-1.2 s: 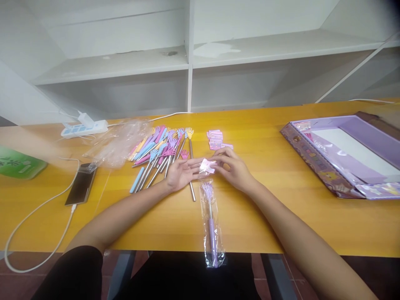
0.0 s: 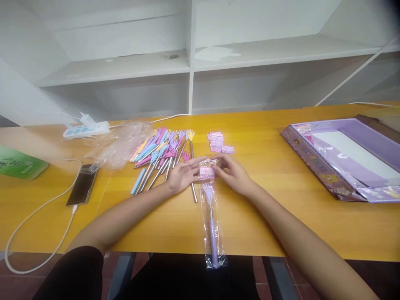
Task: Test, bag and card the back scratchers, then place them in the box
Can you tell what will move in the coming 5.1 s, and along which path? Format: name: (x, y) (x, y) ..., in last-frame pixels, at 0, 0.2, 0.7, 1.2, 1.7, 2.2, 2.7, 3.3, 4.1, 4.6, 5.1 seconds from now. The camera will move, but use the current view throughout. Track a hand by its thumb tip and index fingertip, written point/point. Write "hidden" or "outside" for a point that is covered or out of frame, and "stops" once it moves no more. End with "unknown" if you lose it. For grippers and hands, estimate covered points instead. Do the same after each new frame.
purple back scratcher in clear bag with pink card: (211, 219) (212, 221) (200, 218) (199, 219) (199, 219) (203, 203) (208, 199) hidden hidden (323, 155) (323, 155)
left hand: (191, 162)/(206, 158) (203, 171)/(205, 153) (203, 170)/(203, 170) (205, 174)/(191, 175) (208, 177)/(195, 171) (195, 162)/(188, 160) (183, 155)/(183, 159) (196, 167)/(198, 176) (203, 176)/(202, 184) (206, 192)/(205, 198) (167, 153)/(170, 159)
right hand: (213, 166)/(210, 161) (212, 166)/(211, 158) (212, 172)/(207, 173) (208, 173)/(220, 176) (206, 179)/(202, 171) (206, 174)/(205, 177) (198, 186)/(202, 186) unknown

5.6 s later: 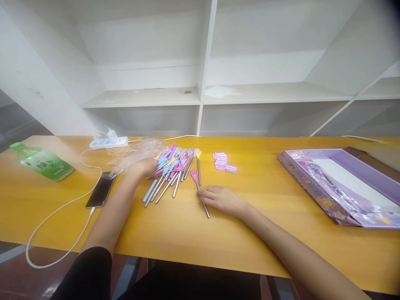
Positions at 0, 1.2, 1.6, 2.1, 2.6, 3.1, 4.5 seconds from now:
pink telescopic back scratcher: (201, 194) (236, 177) (230, 180) (226, 182) (224, 185) (223, 189) (216, 186)
pink handle sleeve: hidden (199, 176) (199, 180) (201, 183) (203, 188) (206, 192) (202, 189)
left hand: (154, 178)/(154, 174) (201, 179)/(200, 182) (200, 182)/(196, 183) (202, 186)/(202, 184) (202, 189)/(201, 189) (207, 194)/(205, 193) (202, 191)/(200, 190)
right hand: (205, 201)/(202, 201) (233, 179)/(227, 177) (222, 181)/(225, 186) (223, 186)/(223, 185) (222, 189)/(221, 188) (216, 193)/(216, 193) (221, 191)/(218, 191)

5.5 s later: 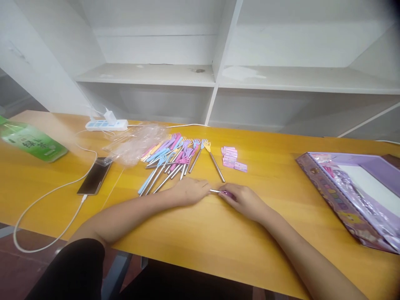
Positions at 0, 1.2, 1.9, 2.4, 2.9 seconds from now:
pink telescopic back scratcher: (216, 192) (216, 196) (216, 189) (232, 195) (244, 209)
pink handle sleeve: hidden hidden (178, 184) (165, 186) (149, 190)
left hand: (208, 193)/(203, 192) (206, 197)/(201, 194) (202, 191)/(201, 192) (154, 178)/(146, 180) (144, 187)/(146, 191)
right hand: (221, 193)/(219, 196) (223, 199)/(218, 200) (220, 191)/(221, 194) (304, 208)/(317, 218) unknown

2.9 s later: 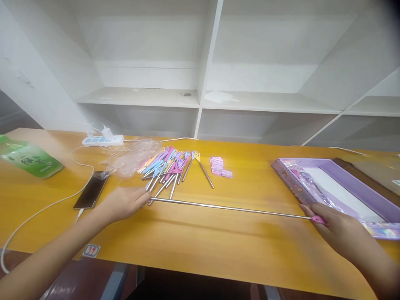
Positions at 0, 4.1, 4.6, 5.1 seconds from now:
pink telescopic back scratcher: (230, 209) (238, 213) (229, 207) (218, 193)
pink handle sleeve: (147, 198) (139, 194) (138, 194) (166, 193)
left hand: (143, 196)/(144, 200) (141, 192)/(131, 196) (141, 194)/(132, 198) (168, 195)/(162, 197)

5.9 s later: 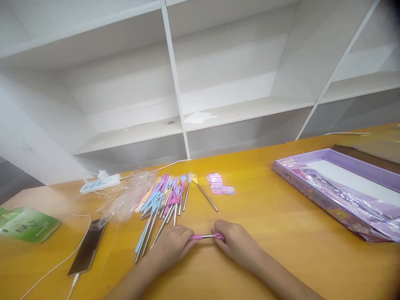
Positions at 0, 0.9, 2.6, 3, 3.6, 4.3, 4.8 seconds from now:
pink telescopic back scratcher: (208, 237) (217, 228) (231, 227) (231, 226) (156, 200) (222, 224) (236, 226)
pink handle sleeve: (194, 238) (207, 249) (231, 251) (235, 253) (230, 255) (225, 256) hidden
clear plastic bag: hidden hidden hidden (56, 163) (73, 169) (168, 188) (200, 212)
left hand: (196, 240)/(190, 241) (159, 204)/(162, 201) unknown
right hand: (220, 234)/(221, 240) (219, 213)/(215, 225) (227, 205)/(233, 225) (221, 205)/(223, 220) (150, 206)/(145, 208) (201, 227)/(203, 225) (223, 222)/(217, 218)

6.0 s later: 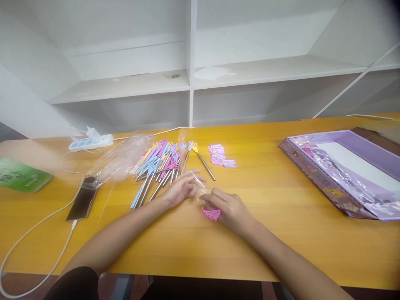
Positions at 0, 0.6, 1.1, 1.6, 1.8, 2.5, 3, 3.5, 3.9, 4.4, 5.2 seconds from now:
pink telescopic back scratcher: (212, 212) (217, 207) (213, 205) (236, 174) (225, 178) (222, 183) (221, 185) (218, 187) (215, 187) (214, 189) (215, 185)
clear plastic bag: (189, 173) (186, 170) (186, 171) (177, 166) (176, 168) (176, 173) (174, 173) (175, 173) (174, 174) (173, 175) (160, 170)
left hand: (195, 175)/(202, 171) (199, 184)/(204, 171) (198, 183)/(202, 171) (200, 186)/(200, 172) (202, 187)/(200, 175) (202, 188)/(198, 172) (204, 190)/(199, 175) (196, 176)/(205, 177) (197, 178)/(208, 180) (195, 176)/(207, 180) (203, 185)/(199, 173)
right hand: (209, 200)/(203, 200) (211, 195)/(205, 191) (209, 202)/(203, 182) (233, 181)/(221, 170) (227, 182)/(217, 176) (226, 185)/(223, 187) (220, 187)/(224, 190) (218, 186)/(222, 190) (213, 189)/(217, 193) (216, 190)/(216, 194) (220, 188)/(220, 192)

